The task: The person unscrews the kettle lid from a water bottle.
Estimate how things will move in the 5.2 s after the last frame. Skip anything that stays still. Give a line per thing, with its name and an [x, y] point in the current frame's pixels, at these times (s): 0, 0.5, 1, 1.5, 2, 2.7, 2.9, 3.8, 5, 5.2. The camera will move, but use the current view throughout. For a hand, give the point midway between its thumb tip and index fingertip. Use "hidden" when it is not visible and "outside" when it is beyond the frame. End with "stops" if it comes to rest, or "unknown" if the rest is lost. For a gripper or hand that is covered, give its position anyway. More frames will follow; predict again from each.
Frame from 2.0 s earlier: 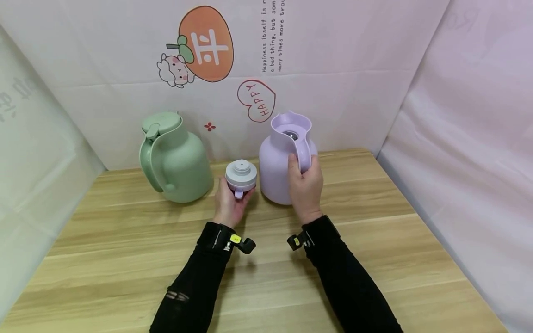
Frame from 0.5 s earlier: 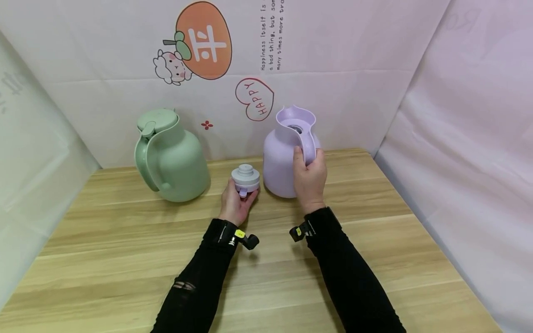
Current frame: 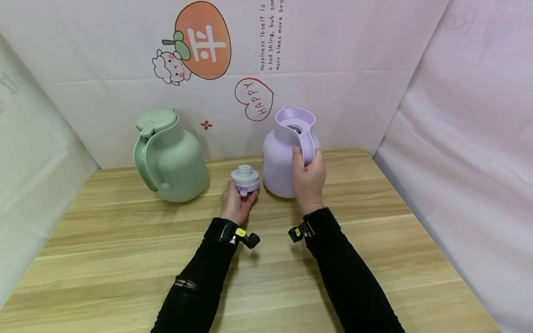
left hand: [244, 177] [246, 177] [247, 177] [251, 181] [252, 191] [252, 192] [253, 191] [251, 189] [231, 180] [222, 180]

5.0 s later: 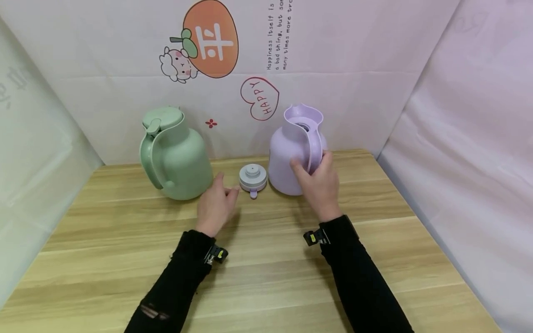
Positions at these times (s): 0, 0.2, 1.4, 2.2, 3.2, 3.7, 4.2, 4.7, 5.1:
left hand: [236, 179] [228, 179] [202, 176] [146, 158] [162, 156] [155, 155] [160, 158] [162, 162] [163, 165]
right hand: [309, 155] [312, 154] [255, 197] [252, 201] stops

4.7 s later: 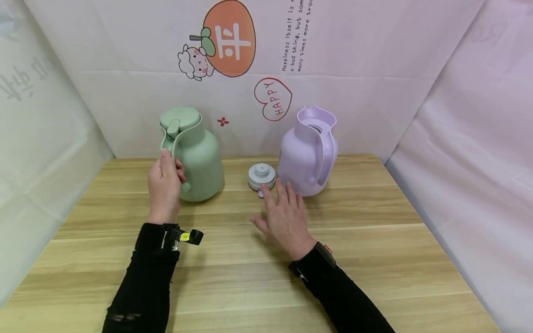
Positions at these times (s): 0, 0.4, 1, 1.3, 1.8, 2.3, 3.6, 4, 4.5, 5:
green kettle: [192, 159] [195, 161] [199, 166] [200, 168] [203, 170] [207, 173] [215, 180] [218, 181] [222, 184] [226, 186]
green kettle lid: [180, 119] [182, 122] [187, 126] [189, 126] [192, 130] [196, 132] [210, 137] [213, 139] [219, 142] [223, 143]
left hand: [177, 158] [179, 161] [184, 166] [186, 168] [189, 171] [194, 175] [208, 185] [213, 187] [220, 191] [226, 194]
right hand: [263, 201] [263, 200] [261, 195] [256, 192] [245, 188] [238, 181] [233, 169] [236, 170] [240, 173] [243, 175]

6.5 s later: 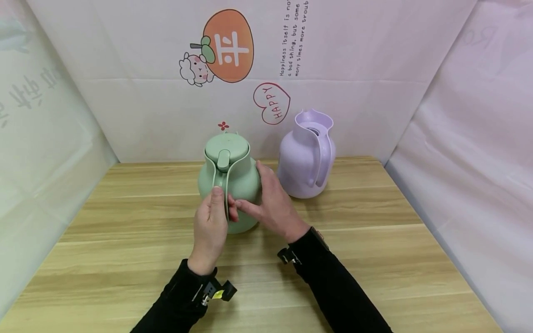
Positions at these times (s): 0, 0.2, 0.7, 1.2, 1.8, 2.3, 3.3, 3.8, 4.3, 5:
right hand: [249, 178] [255, 169] [239, 145] [214, 143] [214, 144] [214, 144] [213, 146] [208, 142] stops

